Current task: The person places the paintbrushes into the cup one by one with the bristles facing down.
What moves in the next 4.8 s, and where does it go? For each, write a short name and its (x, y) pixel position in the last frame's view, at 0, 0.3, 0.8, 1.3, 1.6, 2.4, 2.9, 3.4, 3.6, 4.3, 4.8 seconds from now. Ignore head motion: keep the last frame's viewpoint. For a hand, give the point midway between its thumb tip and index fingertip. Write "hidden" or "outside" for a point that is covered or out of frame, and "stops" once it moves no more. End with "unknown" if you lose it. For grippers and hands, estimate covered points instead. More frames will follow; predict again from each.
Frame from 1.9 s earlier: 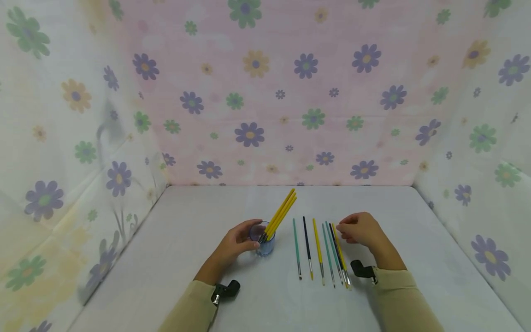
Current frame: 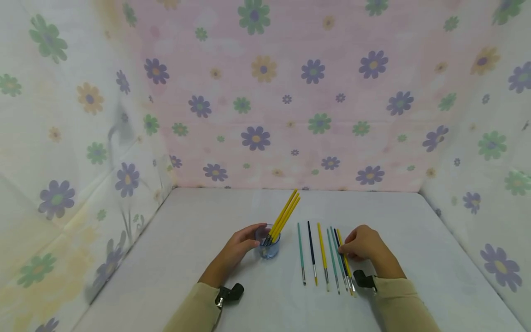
thin yellow paintbrush: (347, 261) (346, 261) (348, 261) (347, 261) (347, 261) (347, 253) (345, 245) (341, 233) (340, 227) (333, 213) (322, 214)
right hand: (338, 248) (338, 248) (338, 248) (338, 248) (337, 248) (340, 237) (339, 226) (339, 218) (340, 214) (332, 206) (320, 210)

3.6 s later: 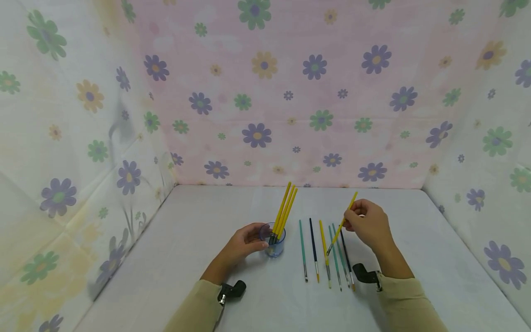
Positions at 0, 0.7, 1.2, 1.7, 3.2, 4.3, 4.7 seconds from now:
thin yellow paintbrush: (342, 224) (334, 210) (322, 212) (310, 217) (290, 226) (283, 215) (283, 215)
right hand: (342, 211) (334, 204) (322, 207) (311, 212) (292, 223) (297, 223) (309, 215)

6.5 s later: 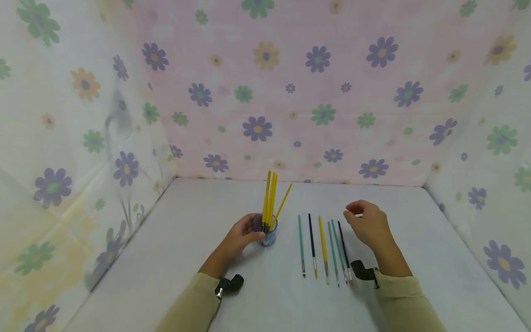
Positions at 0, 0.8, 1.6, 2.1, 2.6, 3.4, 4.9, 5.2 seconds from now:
black paintbrush: (345, 253) (345, 253) (343, 253) (342, 253) (344, 253) (345, 230) (312, 206) (298, 213)
right hand: (340, 210) (338, 231) (334, 239) (334, 239) (336, 237) (342, 216) (314, 202) (298, 212)

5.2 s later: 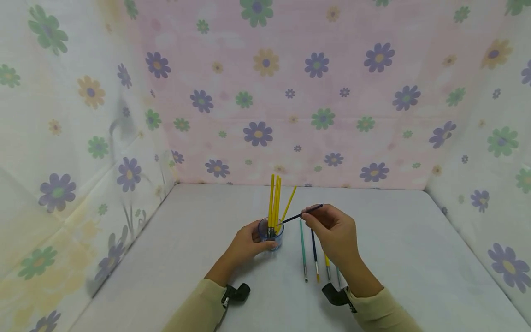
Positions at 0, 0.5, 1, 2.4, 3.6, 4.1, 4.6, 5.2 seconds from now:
black paintbrush: (299, 216) (291, 223) (289, 228) (287, 218) stops
right hand: (299, 215) (290, 222) (287, 226) (338, 218) (339, 240) stops

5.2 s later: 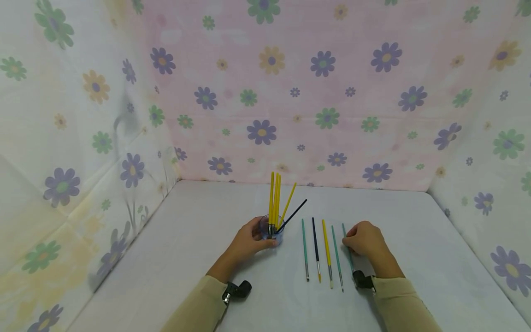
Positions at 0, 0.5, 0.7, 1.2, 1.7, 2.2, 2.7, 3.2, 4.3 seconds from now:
teal paintbrush: (348, 255) (349, 252) (349, 249) (347, 243) (346, 234) (331, 203) (301, 201) (291, 213) (290, 198)
left hand: (269, 229) (269, 229) (269, 229) (269, 229) (269, 229) (269, 230) (269, 230) (267, 226) (267, 211)
right hand: (342, 241) (342, 235) (342, 233) (342, 226) (341, 214) (329, 192) (302, 195) (288, 209) (325, 213)

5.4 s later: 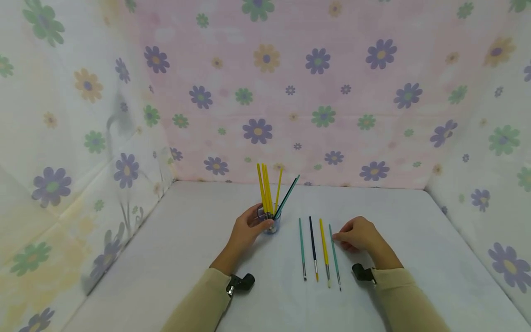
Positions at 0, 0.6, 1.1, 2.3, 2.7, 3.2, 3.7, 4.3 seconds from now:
thin teal paintbrush: (335, 257) (335, 258) (336, 244) (287, 194) (282, 204) (282, 207) (286, 207) (286, 207)
right hand: (332, 238) (326, 241) (325, 224) (285, 192) (280, 199) (279, 205) (293, 194) (310, 195)

